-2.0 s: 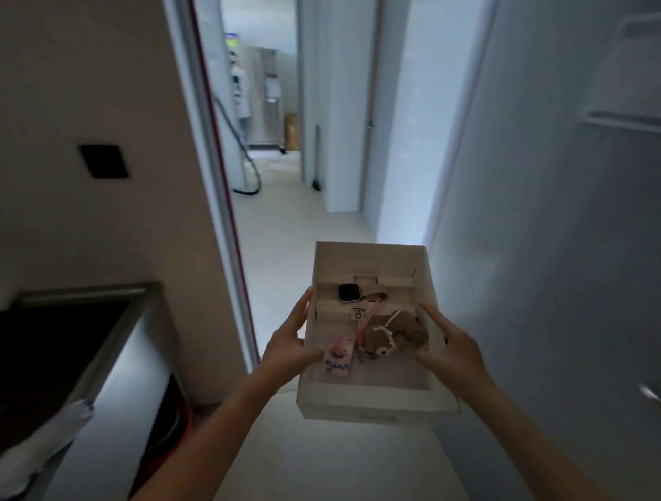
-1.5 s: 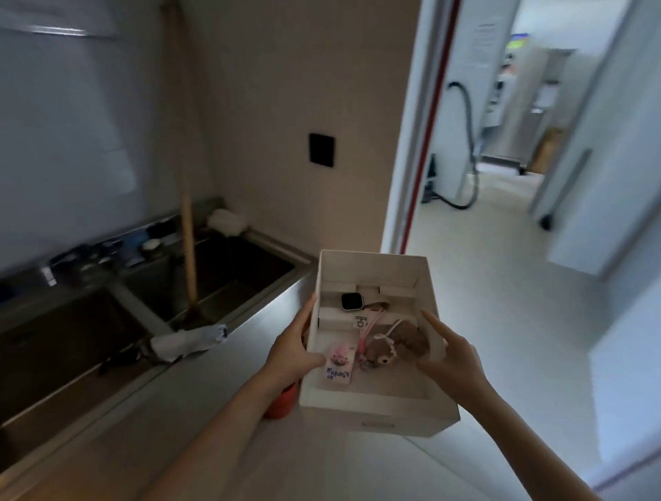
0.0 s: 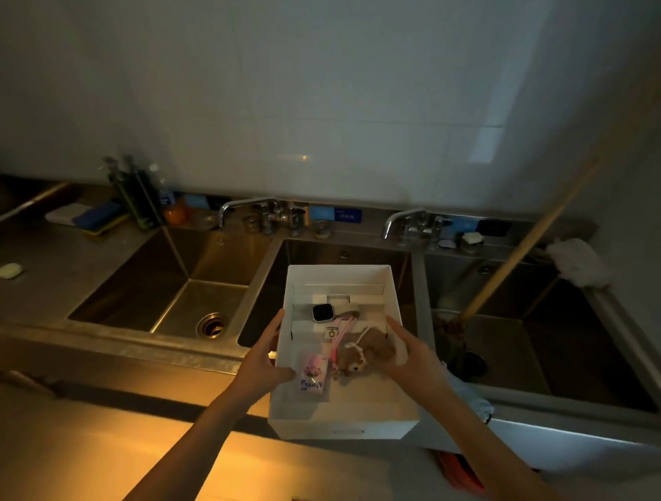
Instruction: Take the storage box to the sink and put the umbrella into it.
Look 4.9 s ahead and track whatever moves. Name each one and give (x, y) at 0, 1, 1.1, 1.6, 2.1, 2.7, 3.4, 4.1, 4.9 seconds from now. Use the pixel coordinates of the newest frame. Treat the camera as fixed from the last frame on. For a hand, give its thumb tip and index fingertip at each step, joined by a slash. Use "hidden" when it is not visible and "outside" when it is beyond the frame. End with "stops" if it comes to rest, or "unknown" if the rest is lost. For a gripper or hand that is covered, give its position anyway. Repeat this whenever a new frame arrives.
white storage box: (342, 351) (331, 371) (331, 372) (330, 372) (330, 373) (332, 374) (330, 374) (330, 374) (335, 384)
folded pale umbrella with black handle: (463, 393) (463, 393) (463, 393) (428, 368) (429, 368) (413, 314) (328, 355) (319, 378) (325, 389)
left hand: (303, 373)/(288, 310) (294, 384)/(271, 336) (293, 384)/(269, 337) (293, 383)/(269, 340) (293, 385)/(269, 341) (294, 384)/(270, 338) (293, 386)/(266, 338) (292, 387)/(267, 338) (296, 408)/(268, 353)
right hand: (370, 352)/(384, 320) (376, 352)/(381, 322) (398, 349)/(402, 326) (428, 398)/(430, 349) (434, 388)/(434, 358) (410, 325)/(420, 296) (329, 368)/(336, 335) (331, 373)/(330, 353) (365, 378)/(364, 339)

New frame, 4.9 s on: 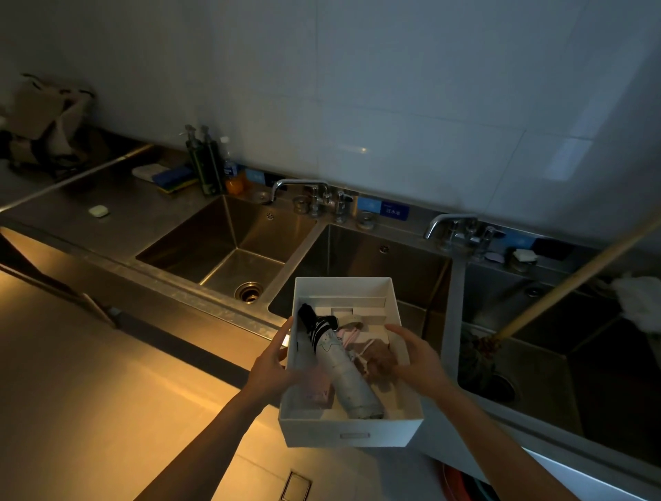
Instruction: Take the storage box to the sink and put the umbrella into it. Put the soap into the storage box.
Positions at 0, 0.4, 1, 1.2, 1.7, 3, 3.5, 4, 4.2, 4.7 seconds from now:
white storage box: (349, 362) (318, 346) (145, 355) (73, 354) outside outside outside (7, 180) (8, 181) (12, 185)
folded pale umbrella with black handle: (338, 362) (306, 352) (108, 370) (24, 368) outside outside outside outside outside outside
left hand: (309, 373)/(293, 318) (272, 364)/(246, 306) (81, 392)/(26, 337) (5, 395)/outside outside outside outside outside outside/(1, 163) outside
right hand: (379, 364)/(385, 327) (353, 339)/(354, 301) (186, 335)/(180, 294) (116, 331)/(113, 292) (38, 295)/(33, 262) outside (8, 183)/(21, 166) (20, 187)/(29, 167) (20, 186)/(35, 170) (58, 194)/(77, 184)

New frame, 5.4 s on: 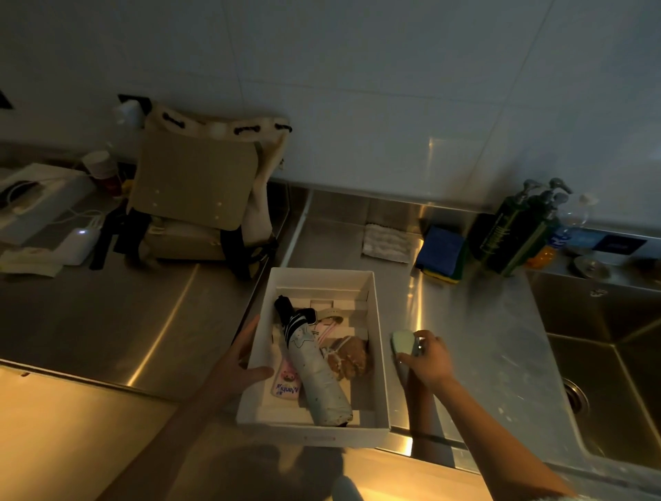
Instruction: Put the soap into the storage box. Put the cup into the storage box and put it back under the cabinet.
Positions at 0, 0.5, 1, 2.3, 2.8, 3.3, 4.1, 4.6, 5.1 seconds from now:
white storage box: (317, 356) (318, 356) (317, 360) (317, 361) (315, 366) (237, 366) outside outside outside
folded pale umbrella with black handle: (309, 363) (311, 363) (309, 364) (309, 368) (306, 371) (229, 374) outside outside outside
pale green soap bar: (404, 343) (406, 329) (338, 306) (307, 342) (306, 343) (237, 339) outside outside outside
left hand: (276, 370)/(260, 314) (277, 371)/(261, 316) (275, 371)/(258, 322) (273, 372)/(257, 323) (268, 381)/(255, 324) (191, 402)/(149, 348) outside outside outside
right hand: (398, 356)/(416, 333) (393, 343)/(411, 319) (330, 330)/(337, 289) (359, 345)/(366, 311) (358, 370)/(353, 332) (284, 349)/(274, 316) (14, 484)/outside outside outside

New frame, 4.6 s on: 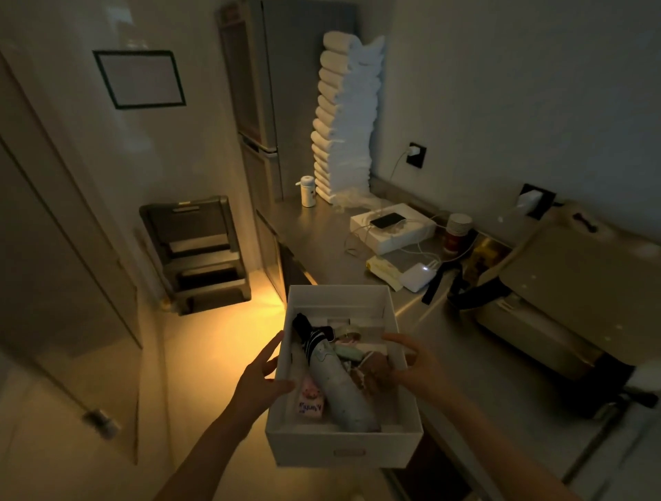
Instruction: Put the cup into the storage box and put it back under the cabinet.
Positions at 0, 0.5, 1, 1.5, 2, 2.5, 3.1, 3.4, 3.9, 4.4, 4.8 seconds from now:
white storage box: (343, 376) (313, 268) (282, 237) (266, 206) (268, 202) (263, 200) (269, 197) stops
folded pale umbrella with black handle: (334, 375) (308, 268) (278, 238) (261, 207) (265, 204) (259, 201) (264, 199) stops
pale green soap bar: (350, 352) (317, 254) (286, 227) (271, 199) (274, 195) (265, 193) stops
cream cup with blue lid and loop: (308, 191) (308, 191) (308, 191) (308, 191) (308, 191) (308, 191) (308, 191) (308, 191) (308, 191) (309, 191) (296, 159)
left hand: (297, 384)/(283, 333) (284, 272)/(272, 241) (261, 241)/(249, 217) (245, 207)/(245, 185) (250, 208)/(247, 185) (245, 208)/(238, 189) (251, 206)/(242, 189) stops
right hand: (384, 375)/(382, 337) (337, 262)/(340, 247) (302, 235)/(304, 220) (282, 209)/(290, 198) (283, 204)/(289, 193) (277, 198)/(280, 188) (283, 196)/(283, 183) (296, 184)/(304, 178) (298, 193)/(311, 186) (301, 192)/(311, 185) (287, 161)/(299, 153)

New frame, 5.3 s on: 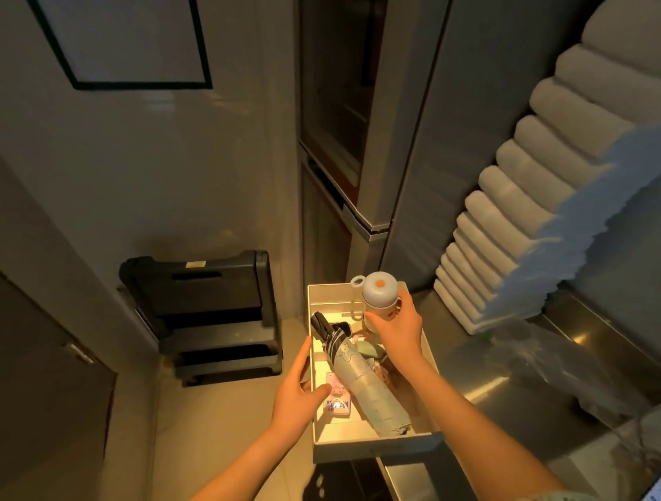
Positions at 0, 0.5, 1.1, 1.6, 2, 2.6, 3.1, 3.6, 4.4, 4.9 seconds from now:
white storage box: (370, 373) (370, 369) (369, 369) (371, 371) (373, 371) (370, 375) (321, 397) outside outside outside
folded pale umbrella with black handle: (359, 377) (359, 376) (359, 376) (359, 376) (361, 376) (357, 382) (310, 402) outside outside outside
pale green soap bar: (367, 349) (364, 348) (365, 350) (368, 351) (370, 352) (369, 360) (323, 377) (204, 494) outside outside
cream cup with blue lid and loop: (379, 301) (382, 314) (379, 313) (386, 317) (389, 323) (392, 329) (349, 339) (247, 451) outside outside
left hand: (331, 386)/(312, 338) (331, 388)/(312, 340) (330, 387)/(311, 339) (332, 385)/(311, 338) (333, 386)/(313, 335) (327, 398)/(311, 340) (269, 421)/(249, 358) outside/(120, 445) outside/(215, 499) outside/(280, 479)
right hand: (363, 314)/(388, 283) (366, 325)/(390, 306) (366, 316)/(383, 306) (396, 324)/(404, 306) (404, 368)/(400, 344) (410, 392)/(403, 350) (367, 410)/(372, 357) outside/(271, 475) outside outside

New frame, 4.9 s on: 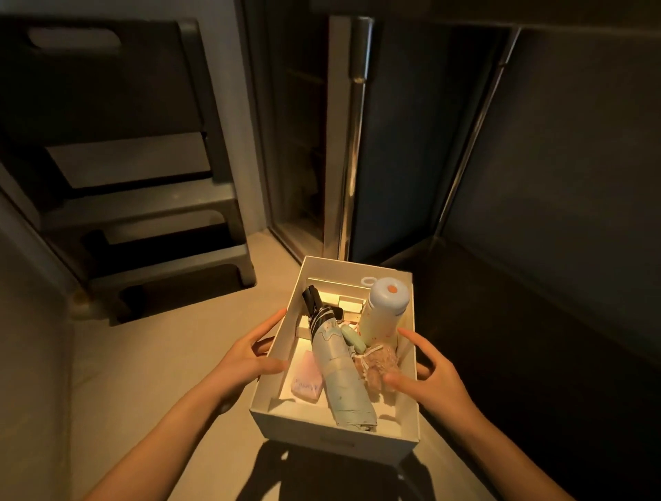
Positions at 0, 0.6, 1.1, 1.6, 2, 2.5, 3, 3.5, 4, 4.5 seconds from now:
white storage box: (344, 359) (382, 362) (384, 347) (385, 345) (384, 344) (388, 334) (392, 318) (396, 315) stops
folded pale umbrella with black handle: (338, 362) (379, 359) (380, 341) (379, 341) (377, 343) (380, 327) (386, 309) (390, 305) stops
pale green soap bar: (353, 339) (395, 346) (397, 333) (396, 335) (395, 335) (395, 325) hidden hidden hidden hidden
cream cup with blue lid and loop: (382, 311) (423, 329) (425, 316) (423, 319) (424, 318) (414, 324) (413, 319) (418, 316) stops
left hand: (296, 360)/(286, 309) (346, 347)/(346, 307) (352, 322)/(355, 289) (343, 316)/(348, 310) (334, 373)/(325, 348) (341, 349)/(330, 329) (348, 328)/(336, 311) (353, 327)/(339, 314) (362, 341)/(348, 335) (374, 340)/(363, 336)
right hand: (381, 375)/(399, 328) (409, 376)/(430, 339) (411, 363)/(439, 338) (388, 400)/(433, 364) (383, 405)/(400, 389) (385, 392)/(396, 390) (389, 367)/(399, 369) (395, 369)/(425, 371) (377, 361)/(380, 362) (385, 354)/(390, 358)

